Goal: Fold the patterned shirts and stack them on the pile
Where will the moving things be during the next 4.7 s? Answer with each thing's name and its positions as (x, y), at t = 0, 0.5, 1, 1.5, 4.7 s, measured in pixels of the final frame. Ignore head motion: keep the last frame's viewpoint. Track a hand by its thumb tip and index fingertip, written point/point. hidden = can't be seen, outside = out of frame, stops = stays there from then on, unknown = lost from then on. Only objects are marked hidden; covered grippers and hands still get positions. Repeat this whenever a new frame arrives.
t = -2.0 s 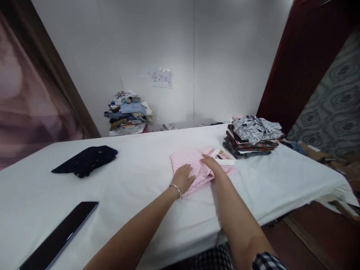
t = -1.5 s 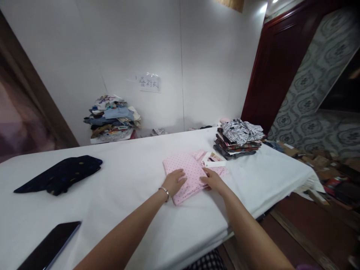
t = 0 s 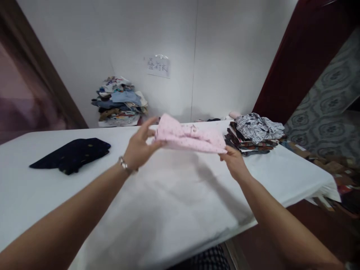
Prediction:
pink dotted shirt with white collar: (190, 138) (186, 191) (185, 189) (185, 186) (256, 124)
left hand: (164, 143)/(155, 120) (161, 198)/(154, 184) (156, 202)/(154, 190) (189, 215)/(184, 190) unknown
right hand: (218, 153)/(215, 152) (219, 197)/(210, 182) (212, 192)/(209, 182) (188, 195)/(187, 178) (173, 187)/(166, 185)

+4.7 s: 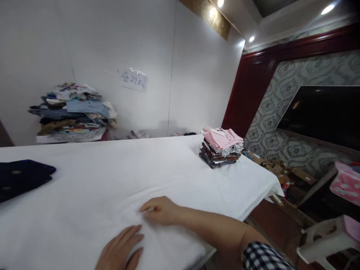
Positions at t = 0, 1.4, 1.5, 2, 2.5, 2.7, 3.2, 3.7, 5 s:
navy shirt with blue and yellow spots: (21, 178) outside outside (123, 181) (130, 196) (128, 204) (137, 196) (139, 202) (153, 203)
right hand: (146, 213)/(137, 213) (130, 224)/(122, 220) (130, 225)/(122, 221) (141, 191)/(147, 177) (155, 180)/(158, 172) (164, 173)/(166, 169) (158, 179)/(160, 171) (152, 182)/(153, 175) (180, 177)/(175, 179)

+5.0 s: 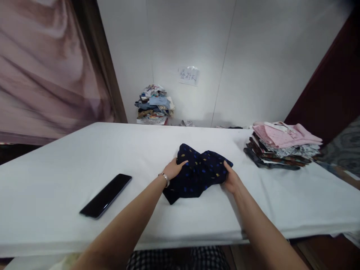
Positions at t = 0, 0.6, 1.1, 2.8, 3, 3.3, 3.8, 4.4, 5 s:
navy shirt with blue and yellow spots: (198, 173) (199, 168) (217, 167) (201, 158) (202, 169) (201, 172) (195, 168) (187, 171) (185, 175)
left hand: (187, 162)/(181, 160) (166, 157)/(164, 157) (173, 155)/(176, 158) unknown
right hand: (222, 163)/(217, 163) (232, 161)/(233, 158) (265, 156)/(255, 150) (251, 125)/(245, 124) (235, 149)/(233, 147) (243, 171)/(243, 168) (233, 173)/(236, 163) (244, 168)/(243, 164) (243, 176)/(244, 169)

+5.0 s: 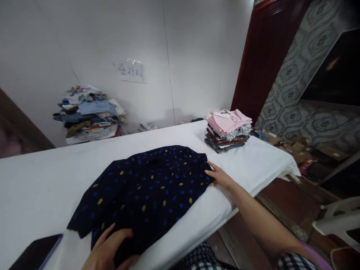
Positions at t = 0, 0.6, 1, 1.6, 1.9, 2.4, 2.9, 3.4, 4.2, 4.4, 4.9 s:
navy shirt with blue and yellow spots: (145, 197) (164, 188) (162, 193) (163, 192) (161, 194) (165, 187) (162, 189) (164, 191) (161, 184) (159, 184) (158, 185)
left hand: (131, 253)/(138, 230) (134, 189)/(130, 181) (139, 168)/(136, 165) (118, 149)/(115, 147) (137, 173)/(138, 167) (135, 125)/(132, 119) (127, 171)/(126, 174) (126, 157)/(127, 158) (119, 204)/(119, 199) (107, 214)/(106, 205) (81, 219)/(87, 209)
right hand: (205, 171)/(206, 162) (208, 164)/(209, 155) (205, 163)/(206, 158) (205, 164)/(205, 159) (205, 163)/(205, 159) (205, 162)/(206, 158) (205, 164)/(205, 159) (205, 163)/(205, 159) (211, 160)/(211, 156) (197, 170)/(194, 166) (137, 238)/(129, 245)

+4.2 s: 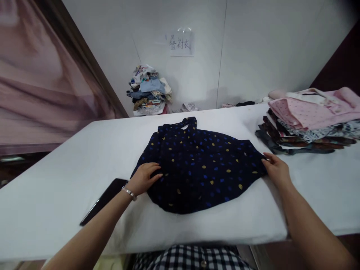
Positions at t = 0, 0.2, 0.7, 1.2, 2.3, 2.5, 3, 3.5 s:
navy shirt with blue and yellow spots: (197, 167) (195, 167) (195, 168) (185, 182) (171, 184) (176, 187) (192, 167) (185, 175)
left hand: (162, 172)/(162, 167) (153, 176)/(153, 168) (139, 173)/(142, 167) (126, 174)/(127, 167) (92, 217)/(102, 196) (156, 199)/(166, 180) (170, 193)/(169, 180) (128, 187)/(137, 182)
right hand: (262, 158)/(262, 153) (242, 167)/(237, 160) (173, 211)/(167, 212) (231, 204)/(228, 196) (203, 232)/(197, 193) (170, 251)/(171, 209) (317, 174)/(312, 184) outside

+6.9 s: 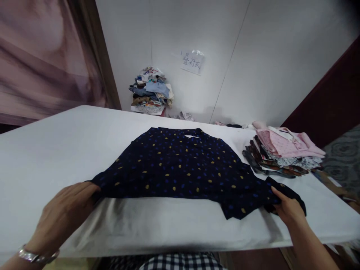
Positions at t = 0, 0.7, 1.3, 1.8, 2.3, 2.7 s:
navy shirt with blue and yellow spots: (188, 168) (180, 171) (182, 155) (181, 155) (188, 158) (199, 163)
right hand: (272, 201)/(267, 190) (347, 196)/(332, 178) (265, 111)/(255, 117) (234, 172)/(236, 167) (255, 182)/(253, 185) (248, 189)/(250, 183)

